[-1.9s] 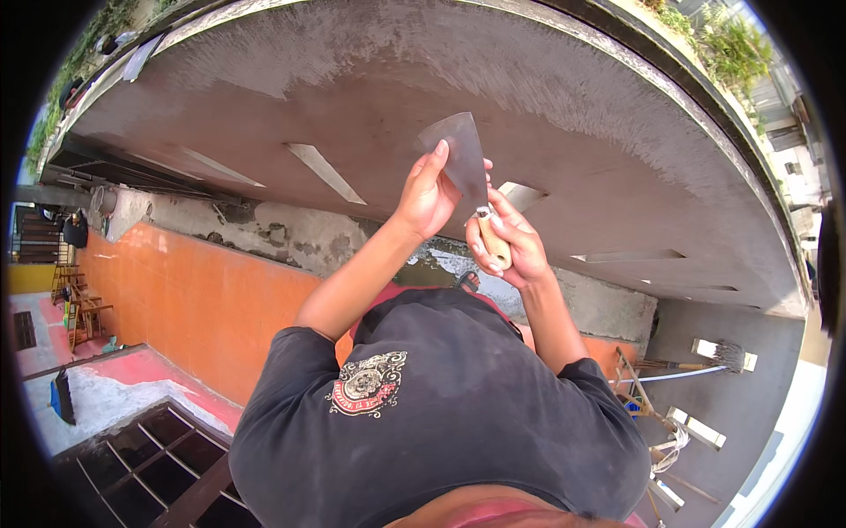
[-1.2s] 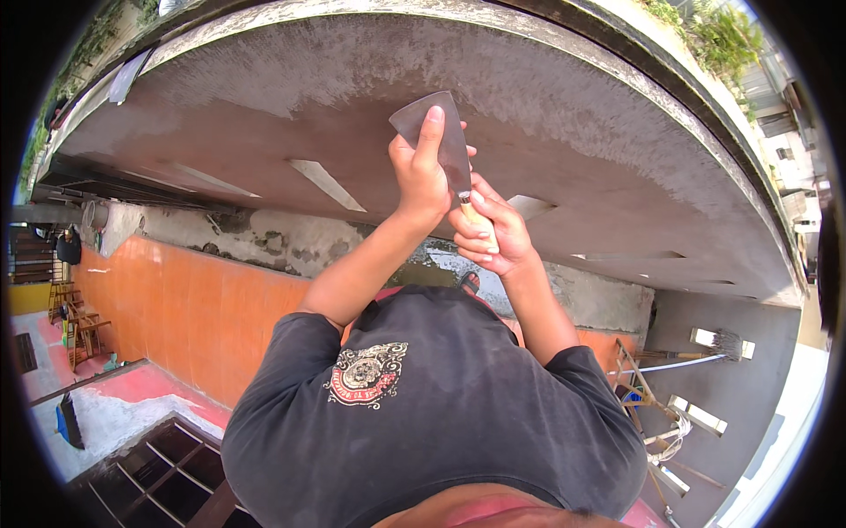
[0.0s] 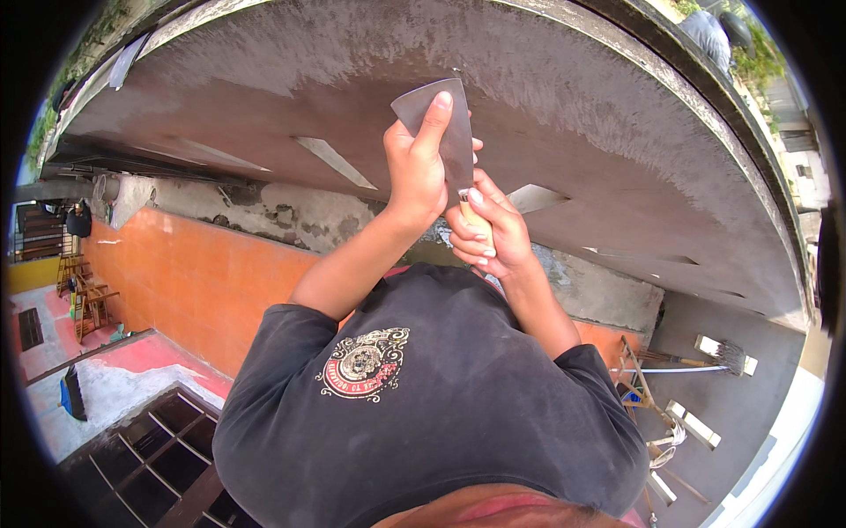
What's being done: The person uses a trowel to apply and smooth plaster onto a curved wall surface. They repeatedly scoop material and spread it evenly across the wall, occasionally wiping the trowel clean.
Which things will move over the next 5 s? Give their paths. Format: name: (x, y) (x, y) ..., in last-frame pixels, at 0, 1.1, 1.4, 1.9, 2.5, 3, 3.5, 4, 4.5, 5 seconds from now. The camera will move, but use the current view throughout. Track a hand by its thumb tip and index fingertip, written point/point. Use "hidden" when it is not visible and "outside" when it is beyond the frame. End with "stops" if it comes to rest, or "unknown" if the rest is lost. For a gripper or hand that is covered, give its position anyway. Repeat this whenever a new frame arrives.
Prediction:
metal scraper trowel with wooden handle: (459, 161) (451, 135) (464, 145) (480, 163) (477, 153) (479, 165) (448, 145) (460, 155) (469, 155) (465, 167)
left hand: (441, 91)/(452, 101) (418, 76)/(435, 82) (440, 83)/(453, 90) (451, 86)/(467, 98) (456, 85)/(469, 94) (459, 93)/(473, 107) (420, 78)/(438, 89) (428, 89)/(452, 100) (433, 100)/(484, 119) (439, 101)/(480, 130)
right hand: (476, 186)/(452, 171) (476, 169)/(454, 159) (484, 180)/(462, 167) (493, 178)/(469, 164) (500, 180)/(474, 165) (499, 187)/(475, 173) (472, 174)/(448, 162) (481, 180)/(457, 164) (497, 176)/(481, 175) (485, 180)/(469, 180)

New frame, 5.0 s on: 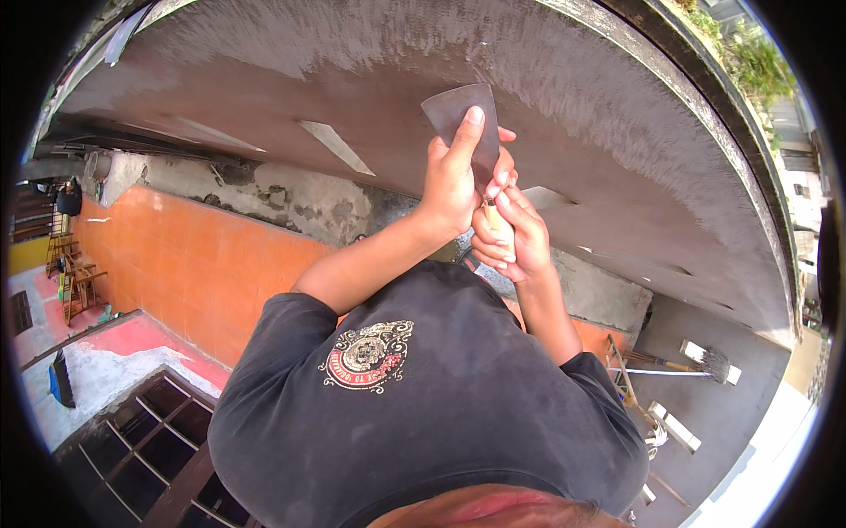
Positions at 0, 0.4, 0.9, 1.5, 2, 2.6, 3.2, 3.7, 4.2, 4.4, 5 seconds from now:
metal scraper trowel with wooden handle: (485, 169) (480, 156) (481, 168) (475, 160) (475, 147) (477, 157) (474, 155) (480, 154) (485, 162) (476, 140) (501, 164)
left hand: (467, 99)/(503, 132) (457, 92)/(496, 122) (472, 93)/(497, 131) (459, 85)/(490, 117) (453, 83)/(487, 111) (468, 90)/(491, 121) (469, 87)/(486, 114) (469, 87)/(489, 112) (477, 80)/(494, 109) (462, 68)/(484, 92) (494, 90)/(511, 120)
right hand: (503, 183)/(487, 182) (505, 178)/(487, 179) (503, 181)/(484, 182) (496, 182)/(478, 181) (499, 180)/(482, 180) (502, 184)/(482, 184) (500, 179)/(483, 180) (505, 178)/(489, 178) (513, 178)/(494, 179) (505, 162)/(487, 163) (524, 183)/(505, 182)

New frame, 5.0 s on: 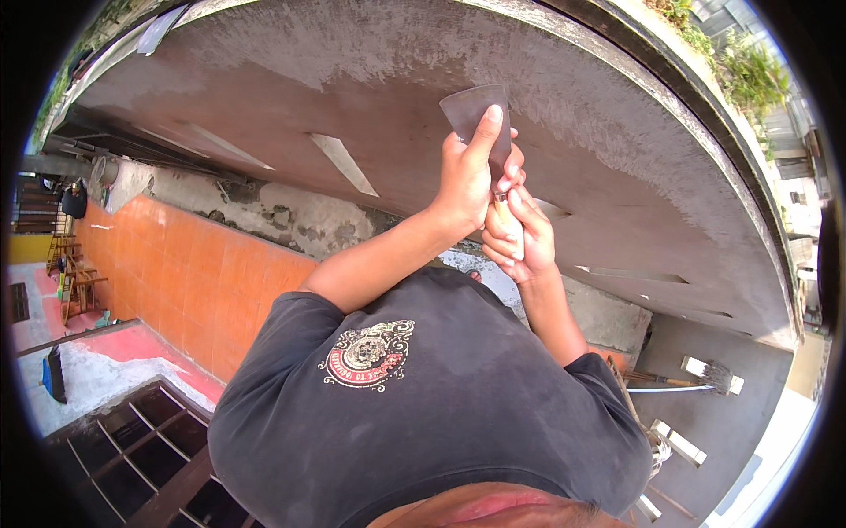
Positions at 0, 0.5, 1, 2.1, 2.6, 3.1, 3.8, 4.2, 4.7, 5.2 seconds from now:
metal scraper trowel with wooden handle: (497, 169) (543, 190) (515, 153) (498, 185) (466, 153) (462, 171) (472, 170) (456, 145) (458, 156) (463, 159)
left hand: (490, 101)/(506, 130) (514, 159)/(536, 173) (434, 178)/(444, 178) (472, 163)/(489, 151) (432, 132)/(455, 117) (429, 143)/(452, 133) (437, 144)/(464, 135) (417, 117)/(442, 107) (420, 125)/(448, 119) (422, 123)/(455, 113)
right hand: (519, 186)/(502, 186) (560, 231)/(545, 192) (533, 194)/(514, 162) (506, 214)/(497, 182) (477, 185)/(466, 149) (468, 198)/(457, 163) (477, 195)/(468, 159) (466, 183)/(454, 150) stops

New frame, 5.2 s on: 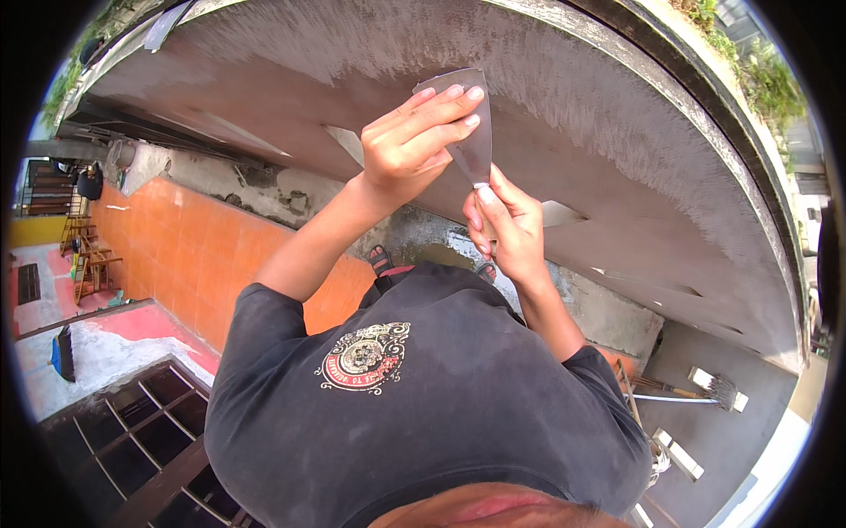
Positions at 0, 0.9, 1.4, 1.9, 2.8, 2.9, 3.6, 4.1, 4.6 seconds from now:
metal scraper trowel with wooden handle: (476, 161) (472, 157) (475, 160) (474, 150) (406, 136) (411, 140) (419, 232) (435, 296) (434, 349)
left hand: (435, 122)/(469, 113) (433, 124)/(462, 114) (437, 118)/(466, 112) (438, 115)/(472, 109) (416, 201)/(423, 198) (409, 206)/(415, 202) (428, 237)/(444, 256) (438, 311)/(440, 334) (431, 370)/(427, 386)

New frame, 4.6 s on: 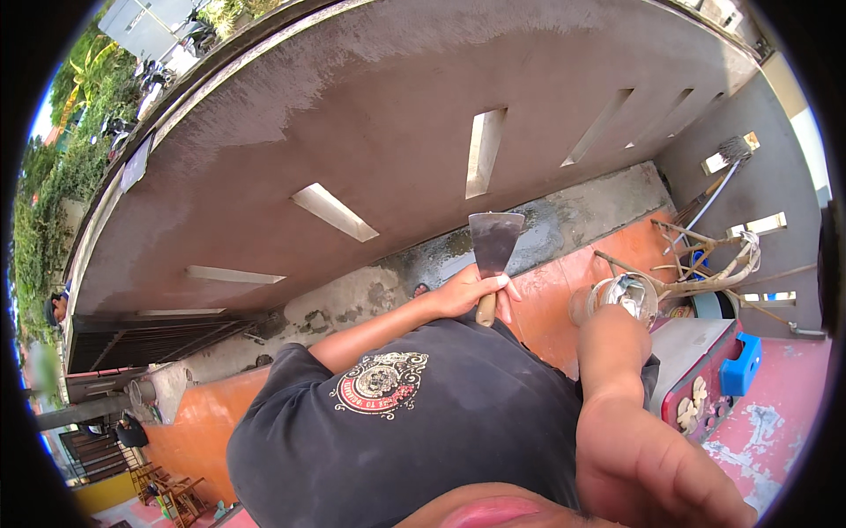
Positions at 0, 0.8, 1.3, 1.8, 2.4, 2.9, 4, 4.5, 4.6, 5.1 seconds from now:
metal scraper trowel with wooden handle: (492, 261) (446, 228) (377, 228) (416, 247) (538, 275) (575, 228) (546, 125) (540, 86) (532, 88) (451, 97)
left hand: (504, 277)/(515, 299) (457, 240)/(477, 260) (388, 239)/(407, 256) (425, 259)/(444, 275) (549, 289)/(559, 299) (549, 240)/(562, 249) (549, 114)/(553, 112) (508, 67)/(523, 63) (495, 70)/(505, 69) (390, 86)/(409, 94)

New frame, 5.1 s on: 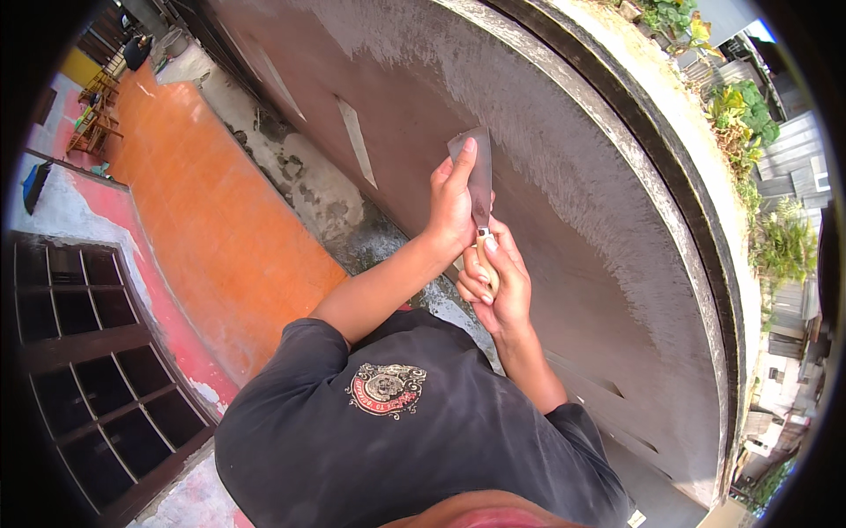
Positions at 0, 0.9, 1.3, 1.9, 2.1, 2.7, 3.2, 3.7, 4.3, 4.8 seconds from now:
metal scraper trowel with wooden handle: (481, 206) (435, 163) (440, 156) (463, 208) (428, 231) (476, 238) (463, 188) (447, 172) (449, 178) (440, 167)
left hand: (461, 132)/(469, 156) (436, 92)/(439, 114) (438, 81)/(444, 103) (428, 201)/(448, 215) (455, 255)/(480, 267) (455, 267)/(464, 251) (444, 164)/(455, 146) (425, 145)/(437, 129) (437, 139)/(435, 136) (431, 132)/(431, 133)
right hand: (492, 232)/(477, 209) (438, 200)/(428, 183) (441, 186)/(433, 171) (458, 250)/(462, 221) (440, 260)/(444, 232) (483, 273)/(492, 242) (472, 225)/(469, 177) (456, 193)/(446, 155) (451, 198)/(447, 165) (445, 202)/(446, 167)

